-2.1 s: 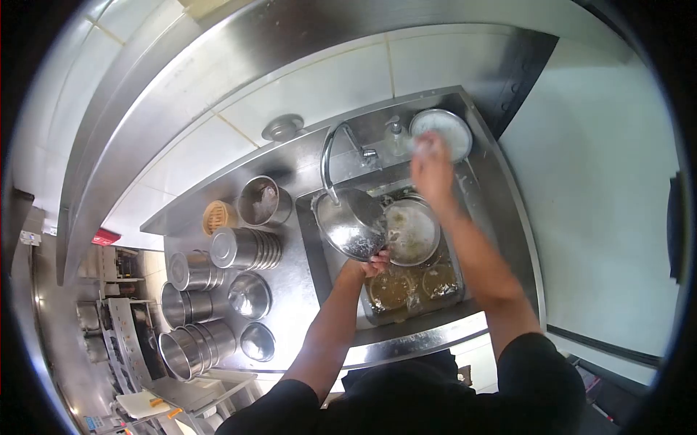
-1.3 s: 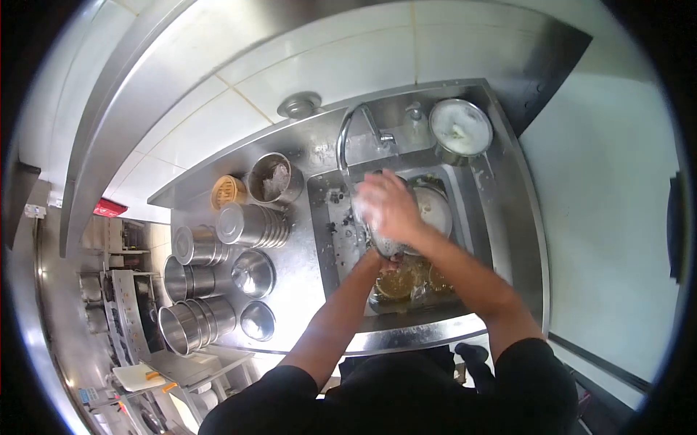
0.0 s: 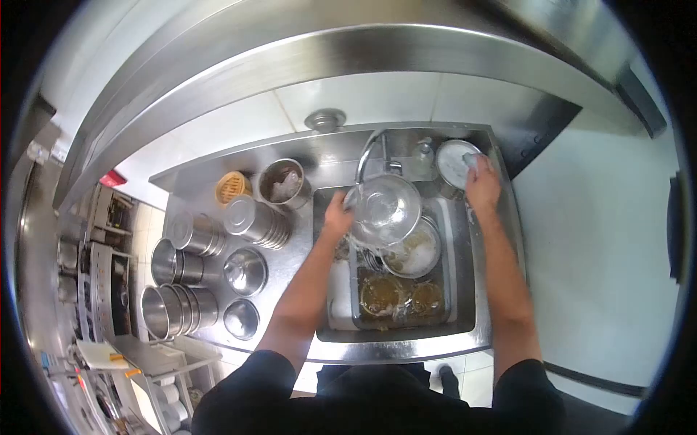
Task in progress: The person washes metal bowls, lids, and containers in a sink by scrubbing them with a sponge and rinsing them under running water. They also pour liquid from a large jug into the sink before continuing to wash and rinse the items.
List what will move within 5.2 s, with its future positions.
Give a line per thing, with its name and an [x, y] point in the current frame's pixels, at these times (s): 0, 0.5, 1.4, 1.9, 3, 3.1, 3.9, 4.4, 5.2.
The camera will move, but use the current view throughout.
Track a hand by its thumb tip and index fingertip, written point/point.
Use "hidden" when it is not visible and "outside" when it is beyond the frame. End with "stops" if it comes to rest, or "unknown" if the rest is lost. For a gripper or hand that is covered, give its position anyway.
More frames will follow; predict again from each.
perforated steel bowl: [383, 211] [348, 229] [351, 238] [278, 294] [273, 297] stops
steel mixing bowl: [412, 249] [412, 249] [412, 249] [412, 249] [415, 255] [406, 236] [391, 249] [385, 235] [399, 234]
soapy sponge: [470, 162] [460, 166] [460, 166] [457, 163] [457, 250] [449, 235] [397, 214] [409, 223] [380, 219]
left hand: [350, 207]/[347, 195] [333, 207]/[337, 194] [345, 215]/[348, 199] [256, 309]/[254, 309] [405, 241]/[406, 232] [387, 229]/[388, 217] [372, 236]/[368, 240] [366, 239]/[362, 226] [378, 231]/[372, 226]
right hand: [471, 170]/[476, 155] [344, 206]/[345, 192] [359, 214]/[360, 208] [458, 175]/[457, 156] [457, 254]/[464, 247] [448, 241]/[461, 230] [409, 219]/[405, 205] [409, 230]/[406, 223] [387, 227]/[391, 215]

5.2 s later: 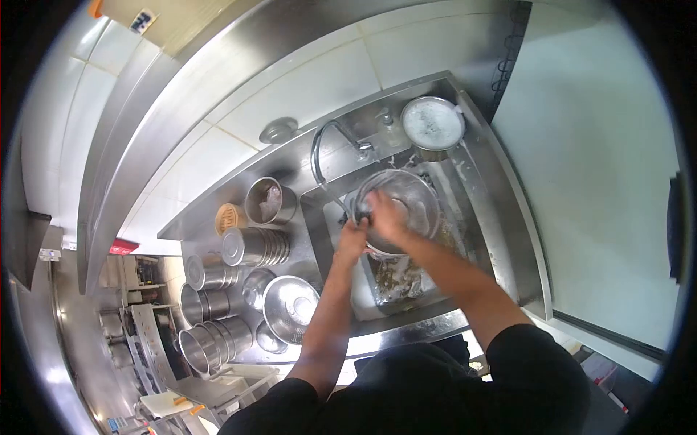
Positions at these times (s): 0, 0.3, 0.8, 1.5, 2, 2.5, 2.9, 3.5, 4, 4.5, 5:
perforated steel bowl: [291, 309] [291, 309] [291, 309] [291, 309] [291, 309] [291, 309] [291, 309] [291, 309] [291, 309] [291, 309] [273, 308]
steel mixing bowl: [396, 211] [375, 211] [381, 234] [351, 225] [340, 202] [372, 205] [346, 226] [332, 198] [357, 219] [380, 224] [335, 277]
soapy sponge: [368, 204] [370, 253] [371, 180] [381, 198] [435, 130] [432, 123] stops
left hand: [363, 220]/[359, 215] [346, 223]/[342, 225] [384, 237]/[401, 245] [378, 229]/[388, 241] [351, 204]/[389, 217] [329, 218]/[349, 220] [327, 209]/[326, 195] [328, 225]/[327, 218] [330, 202]/[329, 191] [320, 273]/[292, 261] [306, 331]/[300, 314]
right hand: [374, 212]/[374, 198] [370, 254]/[376, 246] [373, 191]/[373, 181] [371, 206]/[375, 197] [410, 141]/[414, 125] [376, 177]/[377, 186] [334, 204]/[331, 188] [348, 210]/[355, 209] [345, 197]/[346, 191] [408, 227]/[384, 202] [342, 287]/[345, 269]

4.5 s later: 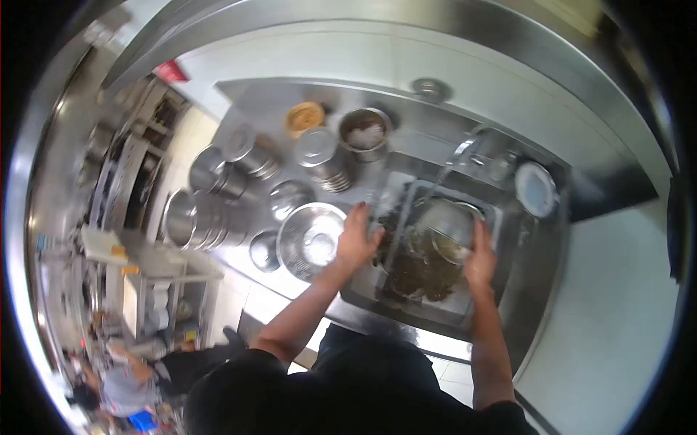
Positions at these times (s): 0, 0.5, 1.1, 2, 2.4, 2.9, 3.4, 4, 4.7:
perforated steel bowl: [311, 241] [314, 233] [323, 254] stops
steel mixing bowl: [446, 228] [375, 242] hidden hidden hidden hidden hidden hidden hidden
steel mixing bowl: [461, 236] [461, 236] [463, 233] [460, 230] [437, 220] [444, 230] [462, 226] [442, 217] [451, 235]
soapy sponge: [535, 189] [535, 189] [535, 189] [489, 239] [449, 247] [463, 225] [452, 211] [428, 230] [452, 215]
left hand: [381, 232]/[365, 203] [338, 277]/[343, 258] [375, 276]/[369, 257] [455, 225]/[455, 201] [445, 199]/[432, 196] [440, 219]/[438, 208] [452, 228]/[454, 212] [431, 201]/[423, 205] [445, 233]/[449, 213]
right hand: [477, 251]/[479, 219] [395, 259]/[403, 245] [502, 226]/[505, 225] [493, 240]/[497, 240] [450, 247]/[451, 241] [468, 238]/[469, 226] [454, 223]/[455, 212] [429, 237]/[428, 232] [453, 223]/[454, 215]

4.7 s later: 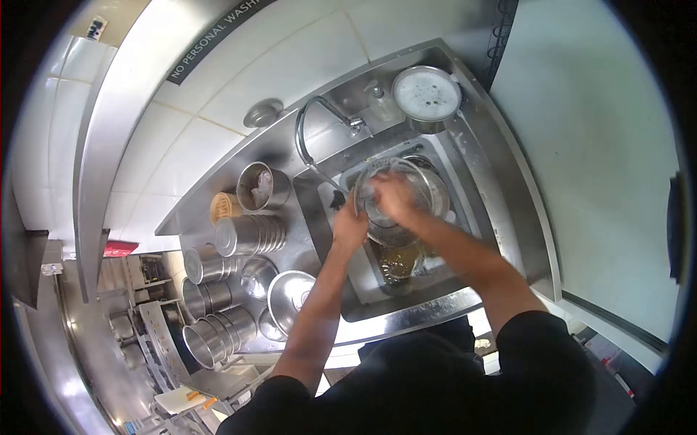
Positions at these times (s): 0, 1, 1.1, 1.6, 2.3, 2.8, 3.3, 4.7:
steel mixing bowl: [393, 200] [385, 189] [376, 203] [376, 219] [365, 207] [338, 175] [326, 197] [316, 176]
soapy sponge: [374, 186] [354, 201] [364, 242] [362, 204] [362, 171] [418, 115] [423, 93] [423, 93]
left hand: [365, 215]/[359, 193] [354, 196]/[352, 196] [338, 201]/[333, 204] [384, 214]/[399, 224] [390, 216]/[397, 225] [353, 186]/[370, 201] [354, 198]/[366, 209] [286, 197]/[273, 177]
right hand: [377, 193]/[373, 186] [361, 210]/[359, 205] [371, 238]/[371, 237] [365, 207]/[358, 192] [355, 179]/[353, 168] [410, 127]/[412, 111] [308, 168]/[311, 164] [351, 176]/[359, 179]

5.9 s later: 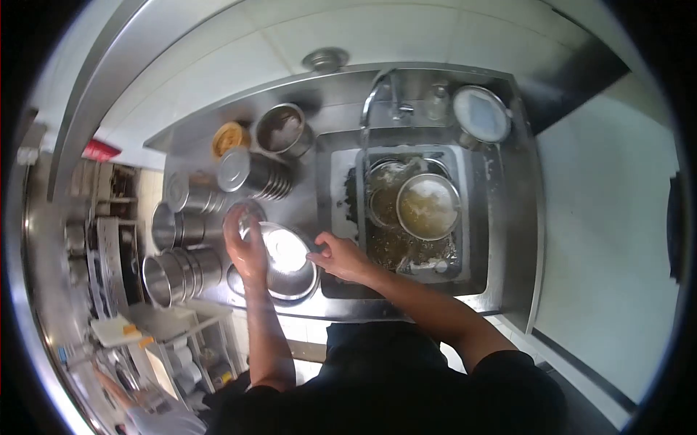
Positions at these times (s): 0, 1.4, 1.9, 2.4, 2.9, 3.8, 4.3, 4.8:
steel mixing bowl: [428, 207] [410, 202] [400, 205] [404, 207] [418, 218] [387, 153] [337, 155] [377, 167]
soapy sponge: [482, 114] [456, 192] [439, 181] [390, 212] [384, 193] [483, 118] [479, 113] [479, 113]
left hand: [252, 219]/[243, 208] [364, 186]/[383, 184] [368, 187]/[382, 188] [388, 187]/[388, 196] [385, 208]/[382, 210] [371, 134]/[381, 117] [302, 154]/[300, 140] [329, 156]/[351, 156]
right hand: [311, 257]/[321, 243] [450, 183]/[444, 182] [436, 174]/[433, 175] [381, 225]/[390, 217] [395, 200]/[394, 189] [472, 137]/[478, 117] [369, 146]/[365, 128] [413, 189]/[409, 152]

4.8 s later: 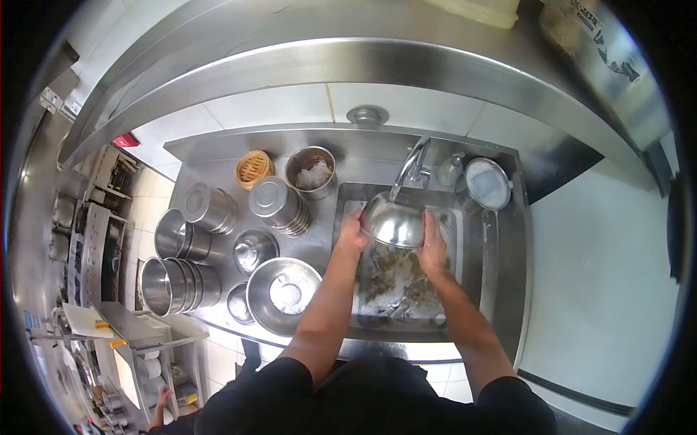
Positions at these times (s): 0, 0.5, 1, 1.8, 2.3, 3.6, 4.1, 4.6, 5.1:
perforated steel bowl: [284, 296] [284, 296] [284, 296] [284, 296] [287, 295] [219, 274] [171, 166] [198, 170] [225, 175]
steel mixing bowl: [393, 221] [400, 214] [366, 236] [383, 212] [447, 260] hidden hidden hidden hidden
left hand: [353, 204]/[372, 207] [356, 198]/[373, 207] [355, 206]/[355, 196] [366, 232]/[370, 230] [321, 322]/[311, 303] [216, 325]/[216, 313] [182, 166]/[177, 161] [205, 151]/[203, 157] [389, 271]/[384, 254]
right hand: [424, 244]/[427, 212] [446, 205]/[429, 204] [391, 233]/[390, 228] [399, 239]/[396, 235] [462, 291]/[483, 271] [372, 327]/[374, 321] [388, 356]/[391, 350] [405, 340]/[408, 336] [476, 174]/[484, 178]

